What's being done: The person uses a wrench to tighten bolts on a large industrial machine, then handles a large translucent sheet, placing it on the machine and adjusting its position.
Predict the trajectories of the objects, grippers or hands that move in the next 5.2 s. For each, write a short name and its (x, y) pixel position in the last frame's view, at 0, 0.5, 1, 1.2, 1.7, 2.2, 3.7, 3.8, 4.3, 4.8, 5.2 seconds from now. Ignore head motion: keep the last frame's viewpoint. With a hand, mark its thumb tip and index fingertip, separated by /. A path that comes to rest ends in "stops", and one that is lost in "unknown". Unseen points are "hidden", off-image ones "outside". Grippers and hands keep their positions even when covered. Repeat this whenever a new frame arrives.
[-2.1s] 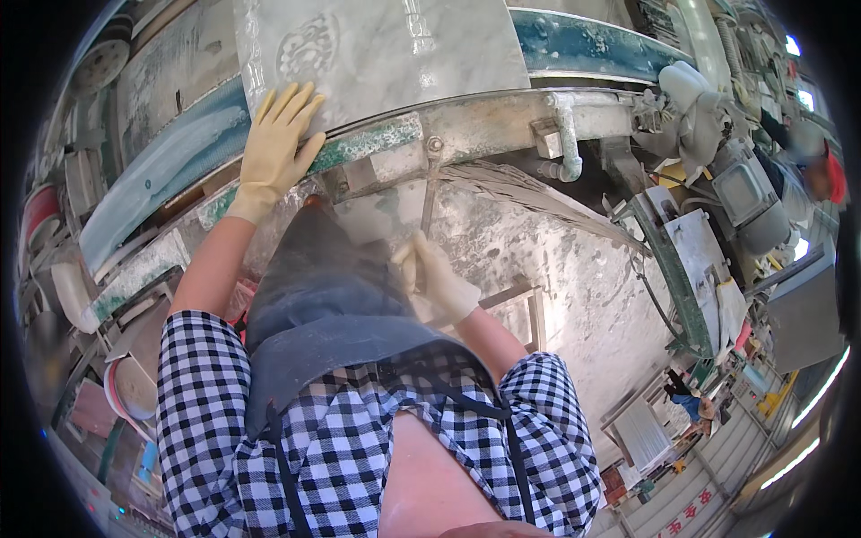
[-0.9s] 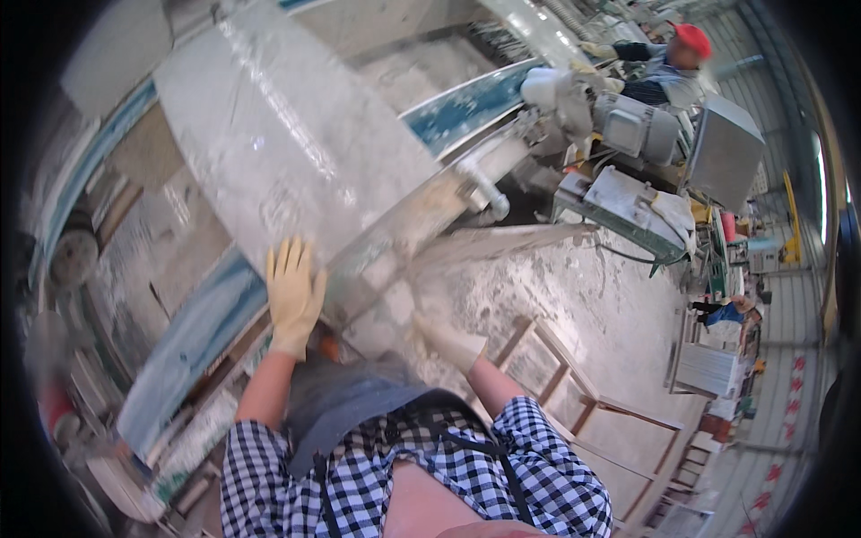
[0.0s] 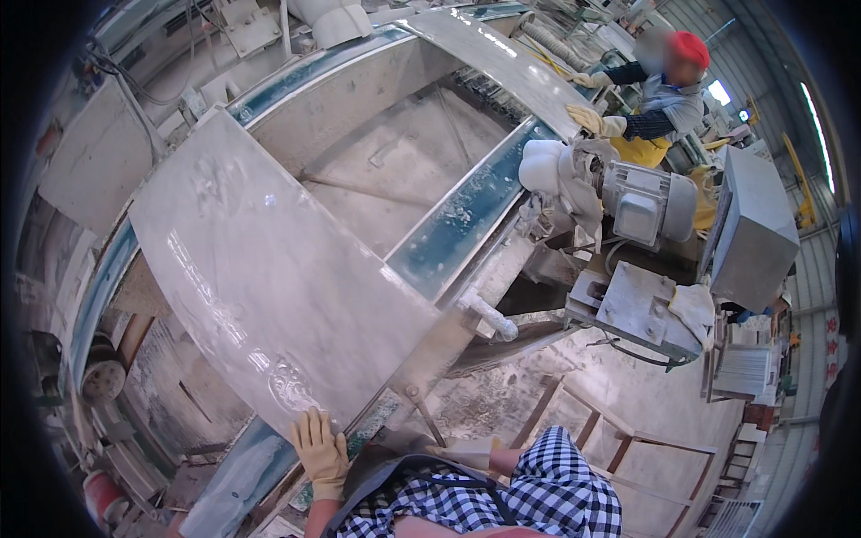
metal ring wrench: (432, 426) (431, 426) (437, 423) (470, 441) (506, 498) (567, 446) (628, 243) (631, 228) (612, 170) (600, 156) (601, 163)
left hand: (340, 435)/(323, 414) (333, 428)/(319, 407) (331, 412)/(318, 391) (329, 409)/(315, 389) (296, 393)/(290, 378) (476, 440)/(471, 431) (566, 295)/(559, 304) (569, 272)/(563, 278) (586, 217)/(578, 217) (593, 237)/(585, 240) (593, 224)/(583, 229)
right hand: (431, 443)/(441, 460) (423, 438)/(431, 457) (428, 434)/(428, 441) (476, 463)/(478, 455) (502, 501)/(498, 505) (564, 452)/(559, 462) (635, 252)/(634, 259) (637, 233)/(637, 241) (621, 174)/(621, 182) (607, 157)/(612, 166) (610, 163)/(615, 171)

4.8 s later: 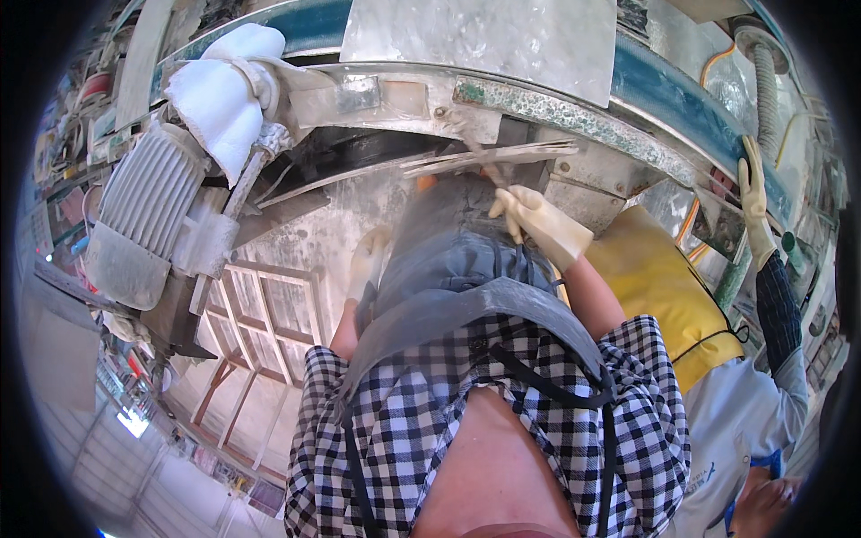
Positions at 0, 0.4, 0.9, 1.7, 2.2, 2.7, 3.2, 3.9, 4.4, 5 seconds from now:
metal ring wrench: (492, 172) (475, 179) (460, 180) (463, 172) (461, 161) (454, 157) (453, 149) (441, 168) (468, 151) (461, 169)
left hand: (378, 233)/(381, 227) (379, 218)/(381, 212) (373, 225)/(377, 220) (380, 215)/(383, 209) (378, 213)/(382, 208) (398, 212)/(394, 208) (398, 200)/(395, 197) (384, 206)/(387, 202) (388, 217)/(390, 213) (387, 218)/(390, 214)
right hand: (501, 189)/(498, 213) (485, 200)/(488, 223) (478, 204)/(489, 223) (482, 188)/(490, 210) (477, 180)/(486, 200) (473, 175)/(486, 191) (474, 165)/(492, 182) (469, 185)/(484, 198) (482, 170)/(493, 191) (485, 185)/(495, 206)

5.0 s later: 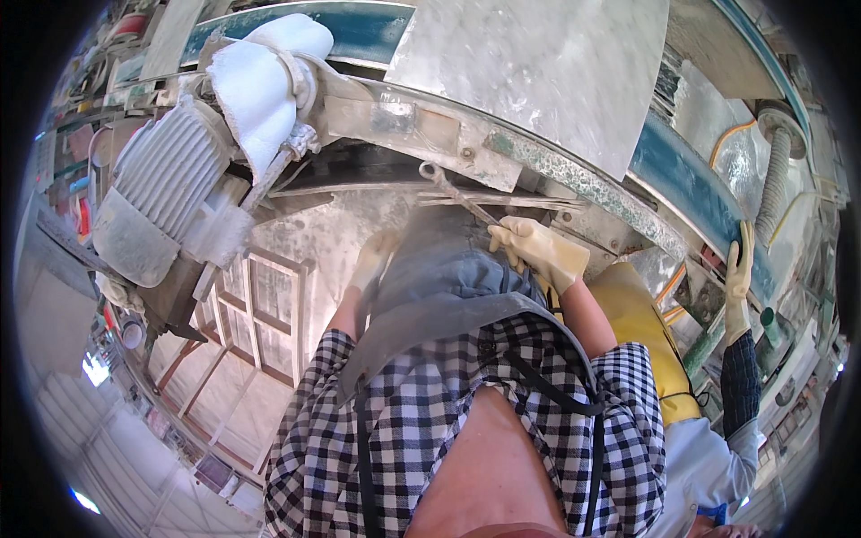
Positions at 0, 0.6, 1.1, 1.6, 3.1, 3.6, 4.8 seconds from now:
metal ring wrench: (474, 208) (459, 193) (490, 210) (475, 206) (511, 189) (484, 211) (533, 184)
left hand: (391, 235)/(394, 231) (390, 243)/(391, 237) (376, 247)/(381, 244) (372, 248)/(374, 242) (394, 246)/(397, 241) (378, 244)/(380, 238) (369, 246)/(371, 239)
right hand: (493, 228)/(498, 249) (479, 219)/(490, 241) (503, 235)/(500, 262) (475, 230)/(461, 255) (532, 214)/(538, 234) (484, 247)/(473, 262) (549, 198)/(552, 219)

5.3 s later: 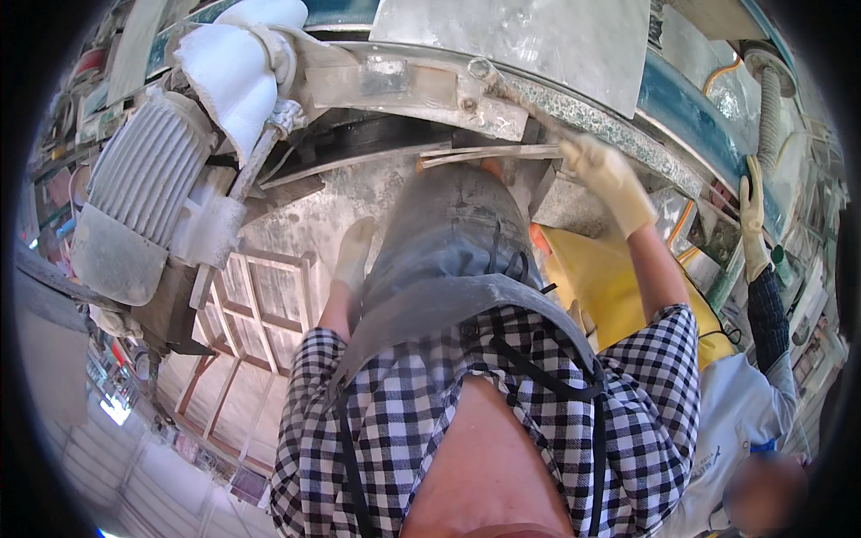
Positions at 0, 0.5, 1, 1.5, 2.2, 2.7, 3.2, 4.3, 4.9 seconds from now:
metal ring wrench: (537, 113) (483, 166) (461, 166) (527, 137) (487, 169) (490, 167) (528, 142) (537, 134) (488, 170)
left hand: (370, 225)/(369, 219) (360, 221)/(360, 215) (353, 226)/(354, 220) (359, 224)/(357, 217) (363, 220)/(363, 214) (355, 223)/(353, 216) (364, 220)/(364, 213) (368, 206)/(369, 200) (361, 212)/(363, 207)
right hand: (558, 144)/(570, 153) (473, 199)/(463, 220) (447, 200)/(435, 219) (550, 163)/(554, 167) (486, 210)/(480, 223) (488, 207)/(480, 212) (542, 166)/(552, 175) (551, 156)/(568, 159) (486, 207)/(479, 218)

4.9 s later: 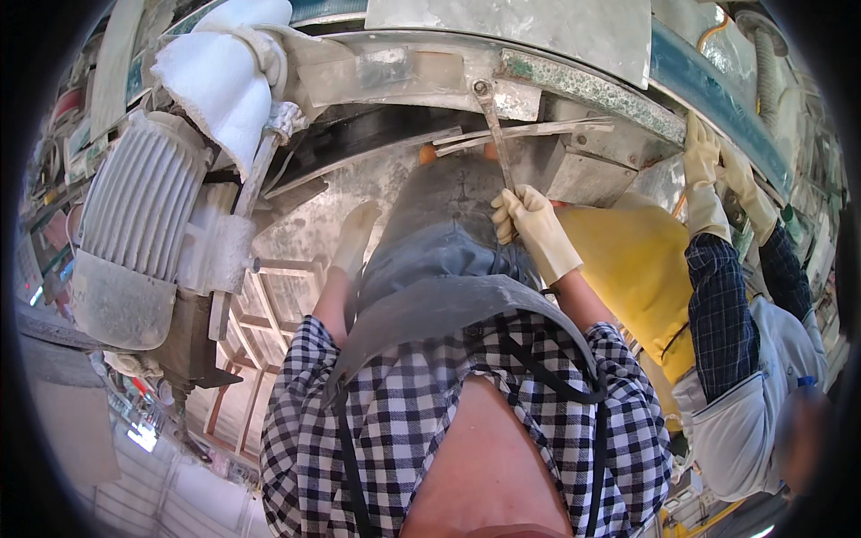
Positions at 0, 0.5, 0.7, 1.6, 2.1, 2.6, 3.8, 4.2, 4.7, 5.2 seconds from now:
metal ring wrench: (502, 153) (484, 155) (527, 140) (575, 142) (596, 147) (683, 144) (690, 135) (677, 92) (669, 89) (653, 76)
left hand: (372, 210)/(372, 203) (363, 217)/(363, 210) (364, 214)/(363, 206) (358, 149)/(373, 145) (352, 92)/(370, 102) (530, 82)/(526, 63) (450, 73)/(443, 48) (374, 50)/(351, 15) (375, 45)/(360, 31) (386, 46)/(372, 33)
right hand: (505, 192)/(498, 204) (479, 188)/(464, 200) (538, 168)/(530, 177) (534, 153)/(528, 167) (556, 151)/(539, 166) (654, 121)/(626, 117) (655, 119)/(641, 104) (650, 94)/(643, 85) (642, 93)/(638, 91) (639, 96)/(641, 96)

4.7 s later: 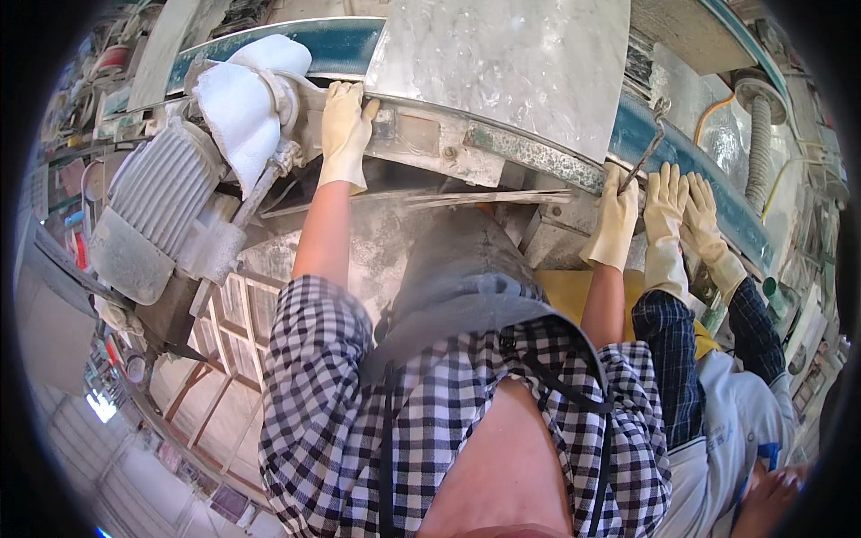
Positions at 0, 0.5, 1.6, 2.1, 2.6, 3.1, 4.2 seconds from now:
metal ring wrench: (639, 163) (628, 150) (628, 159) (623, 151) (617, 142) (645, 220) (654, 57)
pale polished marble slab: (506, 56) (506, 56) (506, 56) (506, 56) (506, 56) (506, 56) (515, 11)
left hand: (375, 103)/(365, 88) (383, 105)/(374, 92) (380, 112)/(372, 104) (377, 110)/(373, 106) (373, 99)/(366, 96) (509, 163)/(515, 135) outside
right hand: (611, 167)/(610, 165) (610, 170)/(615, 170) (610, 182)/(615, 185) (605, 181)/(614, 178) (601, 166)/(607, 170) (614, 204)/(600, 202) (628, 64)/(625, 66)

